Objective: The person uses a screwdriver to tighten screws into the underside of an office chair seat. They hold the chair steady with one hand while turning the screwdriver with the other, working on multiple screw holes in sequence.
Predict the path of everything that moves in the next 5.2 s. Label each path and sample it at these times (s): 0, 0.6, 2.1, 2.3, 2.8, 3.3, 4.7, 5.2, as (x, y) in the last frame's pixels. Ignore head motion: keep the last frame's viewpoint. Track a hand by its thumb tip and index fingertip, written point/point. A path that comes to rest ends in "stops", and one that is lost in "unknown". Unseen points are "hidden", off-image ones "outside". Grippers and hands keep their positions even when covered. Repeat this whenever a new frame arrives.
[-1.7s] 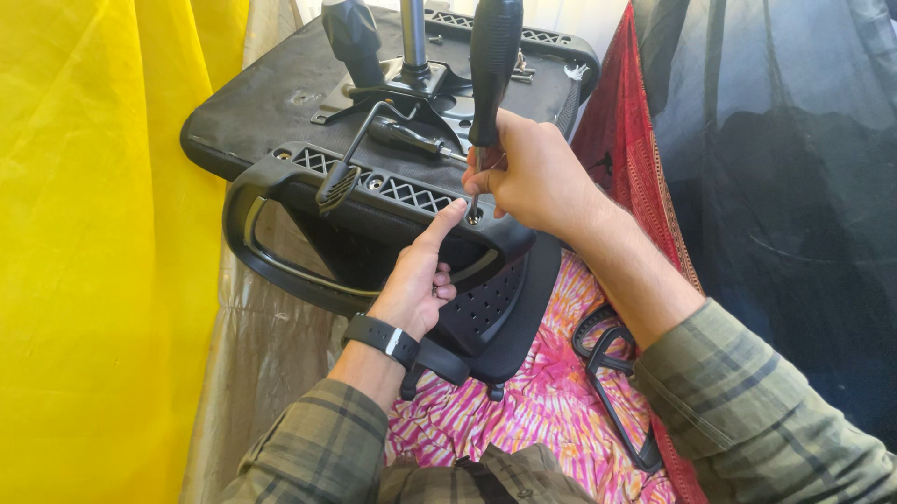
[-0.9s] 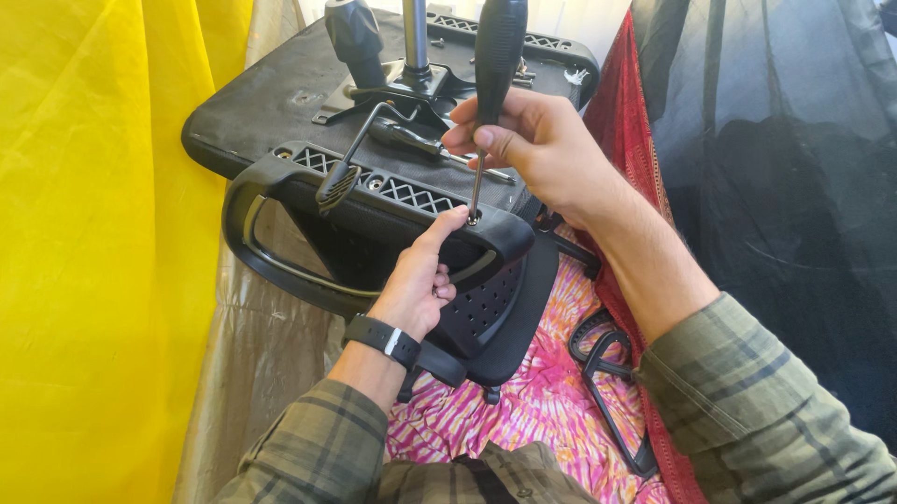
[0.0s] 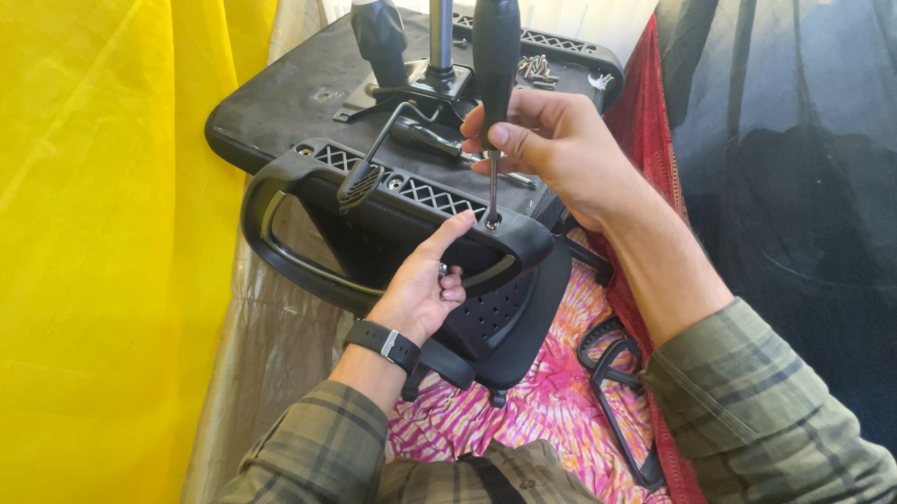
large black-handled screwdriver: (495, 95) (542, 97) (478, 167) (460, 190) (423, 187) (424, 166) (519, 47) (507, 28)
handful of dark screws: (444, 269) (446, 268) (435, 197) hidden hidden hidden (412, 182) (422, 181)
silver screw: (493, 221) (490, 221) hidden hidden hidden (466, 224) stops
black plastic chair armrest: (395, 227) (392, 228) (338, 222) stops
left hand: (466, 215)/(458, 238) (468, 215)/(457, 237) (426, 159)/(446, 151) (433, 185)/(451, 174) (396, 177)/(409, 166) (405, 161)/(412, 154) (398, 143)/(411, 151) (406, 144)/(418, 151)
right hand: (491, 132)/(473, 124) (500, 132)/(513, 118) (457, 199)/(460, 182) (456, 215)/(457, 192) (428, 203)/(419, 174) (422, 196)/(408, 161) (516, 76)/(528, 60) (508, 51)/(514, 42)

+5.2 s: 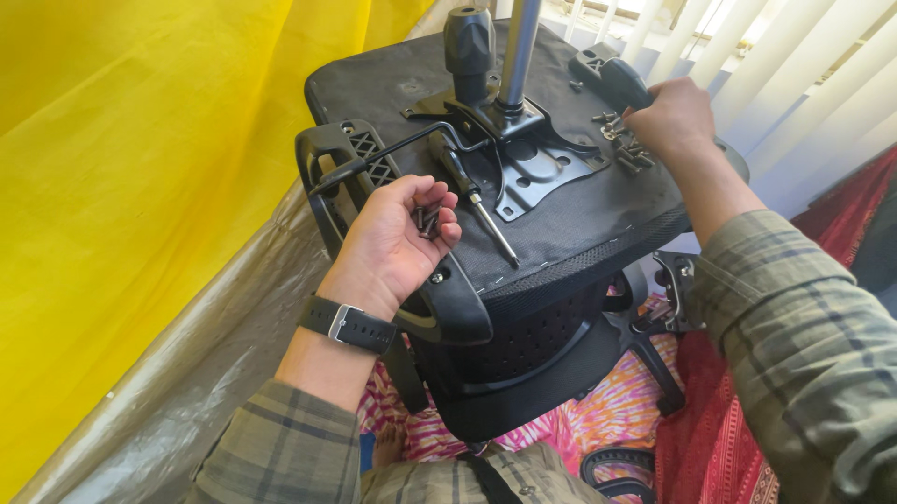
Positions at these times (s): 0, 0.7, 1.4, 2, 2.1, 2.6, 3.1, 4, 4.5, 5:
large black-handled screwdriver: (635, 92) (637, 92) (638, 86) (488, 111) (456, 117) (372, 115) (339, 131) (338, 137) (357, 130) (355, 131)
handful of dark screws: (428, 220) (414, 220) (378, 238) (345, 260) (348, 258) (324, 252) (307, 241) (295, 244) (287, 246) (284, 240)
silver screw: hidden hidden hidden (461, 146) (430, 151) (349, 148) (321, 158) (327, 166) (341, 163) (341, 168)
black plastic chair armrest: (367, 231) (367, 231) (367, 231) (367, 231) (367, 231) (410, 268) (379, 272) (366, 263) (358, 250) (345, 246)
left hand: (426, 179)/(436, 189) (409, 181)/(421, 191) (369, 200)/(381, 208) (344, 214)/(341, 227) (343, 216)/(352, 226) (331, 206)/(350, 225) (318, 183)/(318, 213) (316, 197)/(313, 233) (286, 173)/(310, 232) (290, 168)/(305, 222)
right hand: (626, 117)/(640, 110) (629, 115)/(649, 102) (629, 108)/(656, 103) (470, 143)/(468, 135) (443, 154)/(443, 144) (354, 150)/(359, 142) (322, 162)/(330, 156) (328, 164)/(336, 161) (339, 152)/(356, 162) (334, 153)/(355, 166)

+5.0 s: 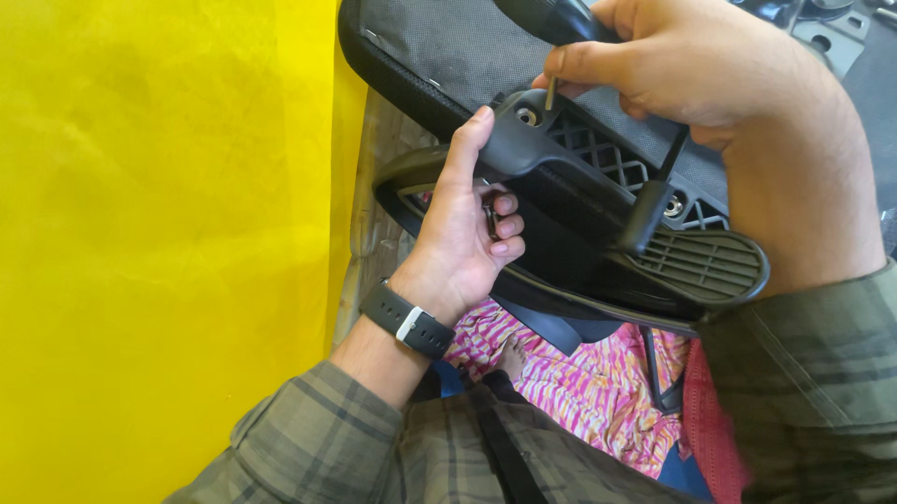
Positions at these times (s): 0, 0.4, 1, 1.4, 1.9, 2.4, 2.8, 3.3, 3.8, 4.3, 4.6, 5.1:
large black-handled screwdriver: (577, 25) (579, 24) (588, 32) hidden hidden hidden hidden hidden (519, 37) (501, 66) (497, 80) (495, 90)
silver screw: (551, 92) (551, 91) (554, 95) (557, 72) (557, 70) (543, 73) (541, 79) (541, 81) (494, 92) (492, 103) hidden hidden
black plastic chair armrest: (577, 203) (577, 208) (581, 205) (582, 197) (574, 188) (568, 187) (570, 189) (564, 189) (546, 192) (551, 195) (557, 202) (566, 205)
left hand: (480, 112)/(496, 183) (480, 127)/(506, 177) (475, 128)/(515, 162) (494, 158)/(496, 196) (480, 162)/(487, 199) (474, 160)/(488, 199) (476, 156)/(489, 200) (473, 157)/(488, 201) (450, 147)/(460, 207) (454, 150)/(470, 204) (464, 154)/(479, 207) (472, 161)/(477, 219)
right hand: (553, 72)/(561, 84) (564, 76)/(557, 90) (567, 67)/(564, 80) (560, 38)/(552, 69) (567, 46)/(549, 68) (560, 51)/(546, 65) (557, 61)/(544, 67) (551, 60)/(540, 63) (512, 92)/(510, 75) (506, 109)/(504, 66) (507, 117)/(521, 72) (509, 123)/(521, 79)

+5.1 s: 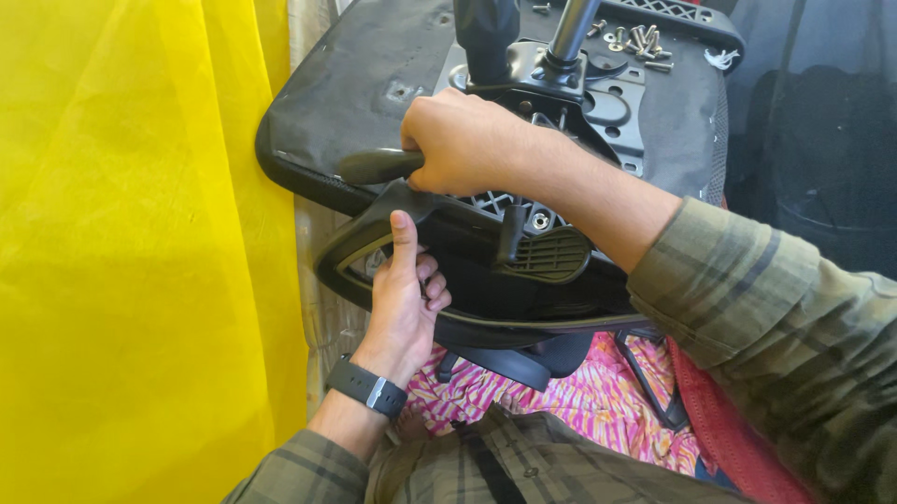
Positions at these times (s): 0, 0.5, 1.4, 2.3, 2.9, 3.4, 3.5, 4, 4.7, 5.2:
large black-handled screwdriver: (399, 164) (391, 169) (390, 162) (400, 144) (454, 43) (464, 49) (455, 53) (442, 53) (448, 61) (427, 63)
black plastic chair armrest: (493, 241) (493, 238) (519, 252) (516, 244) (526, 251) stops
left hand: (395, 218)/(414, 264) (401, 218)/(431, 246) (409, 220)/(429, 253) (414, 242)/(426, 282) (433, 204)/(415, 184) (418, 193)/(416, 183) (417, 192)/(415, 182) (385, 204)/(367, 240) (374, 213)/(362, 241) (432, 196)/(412, 186)
right hand: (416, 184)/(417, 152) (426, 186)/(429, 162) (420, 187)/(431, 171) (414, 162)/(429, 154) (424, 55)/(441, 28) (421, 76)/(449, 18) (416, 82)/(437, 27) (395, 101)/(426, 71) (414, 115)/(432, 69) (380, 110)/(432, 79)

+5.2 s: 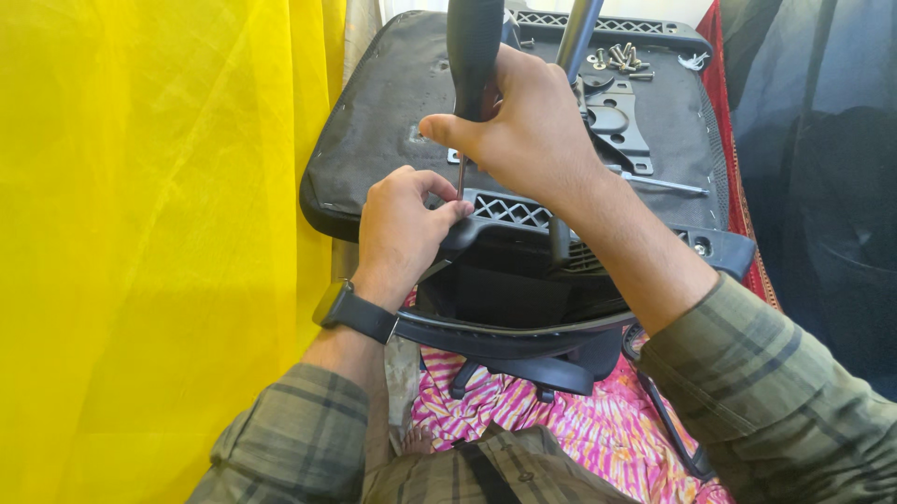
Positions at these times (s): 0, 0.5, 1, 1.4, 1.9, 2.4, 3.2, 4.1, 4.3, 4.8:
large black-handled screwdriver: (471, 87) (463, 84) (460, 89) (456, 83) (457, 86) (477, 79) (485, 87) (464, 97) (452, 93) (453, 87)
left hand: (470, 207)/(452, 199) (459, 200)/(449, 194) (456, 205)/(447, 207) (453, 201)/(443, 209) (461, 200)/(451, 202) (456, 202)/(443, 202) stops
right hand: (429, 129)/(474, 101) (448, 131)/(436, 113) (427, 146)/(446, 105) (440, 130)/(439, 107) (426, 130)/(450, 101) (455, 129)/(453, 101) (459, 147)/(453, 115) (431, 140)/(468, 116) (428, 148)/(457, 101) (440, 153)/(442, 126)

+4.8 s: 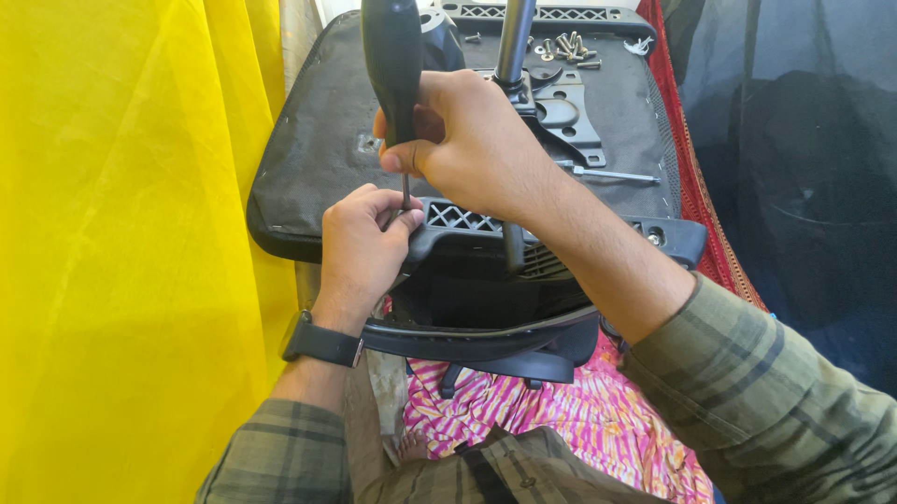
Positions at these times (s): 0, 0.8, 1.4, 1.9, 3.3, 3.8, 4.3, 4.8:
large black-handled screwdriver: (398, 95) (445, 80) (448, 90) (453, 90) (417, 88) (425, 85) (436, 93) (429, 90)
right hand: (393, 164)/(392, 136) (413, 124)/(418, 102) (412, 138)/(427, 114) (418, 132)/(431, 114) (390, 131)/(400, 105) (405, 134)/(408, 86) (383, 156)/(409, 118) (401, 149)/(401, 77)

